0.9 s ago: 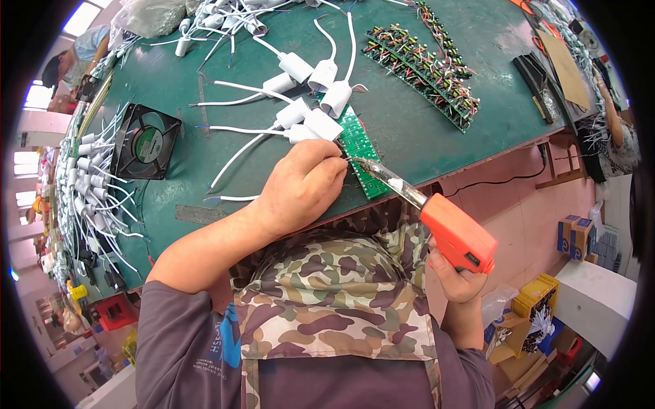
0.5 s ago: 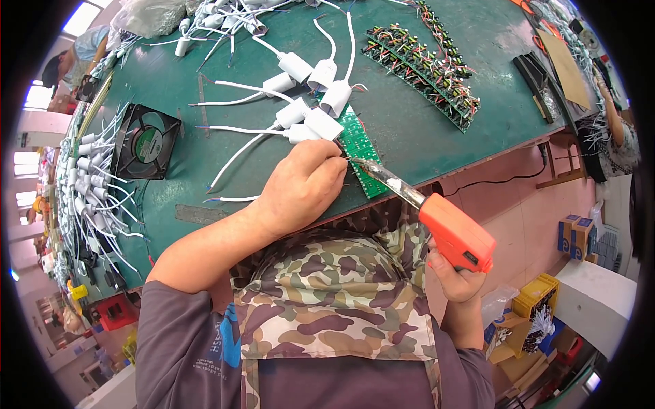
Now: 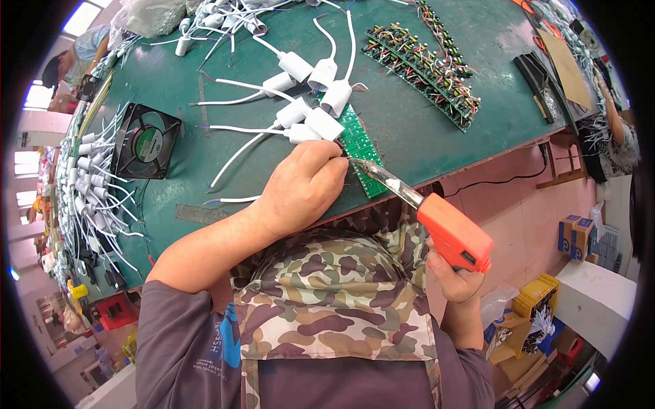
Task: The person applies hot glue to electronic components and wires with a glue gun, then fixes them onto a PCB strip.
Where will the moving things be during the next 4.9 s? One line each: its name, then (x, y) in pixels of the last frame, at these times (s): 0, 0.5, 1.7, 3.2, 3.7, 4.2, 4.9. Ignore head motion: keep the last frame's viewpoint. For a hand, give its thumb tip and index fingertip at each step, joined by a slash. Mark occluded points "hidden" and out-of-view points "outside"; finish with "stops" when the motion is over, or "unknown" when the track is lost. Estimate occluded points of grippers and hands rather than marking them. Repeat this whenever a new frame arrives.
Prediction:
orange soldering/glue gun: (447, 227) (463, 227) (448, 222) (453, 221) (454, 221) (454, 218) (447, 206)
white lamp socket with cable: (242, 199) (242, 199) (242, 199) (243, 206) (246, 207) (247, 213) hidden
left hand: (337, 174)/(342, 164) (337, 174)/(342, 164) (335, 176)/(344, 162) (341, 174)/(340, 160) (335, 167)/(334, 162) (333, 161)/(332, 160) (332, 158)/(330, 158)
right hand: (432, 256)/(436, 235) (443, 257)/(446, 234) (433, 251)/(438, 228) (434, 253)/(440, 229) (436, 254)/(443, 227) (436, 252)/(443, 224) (433, 239)/(439, 216)

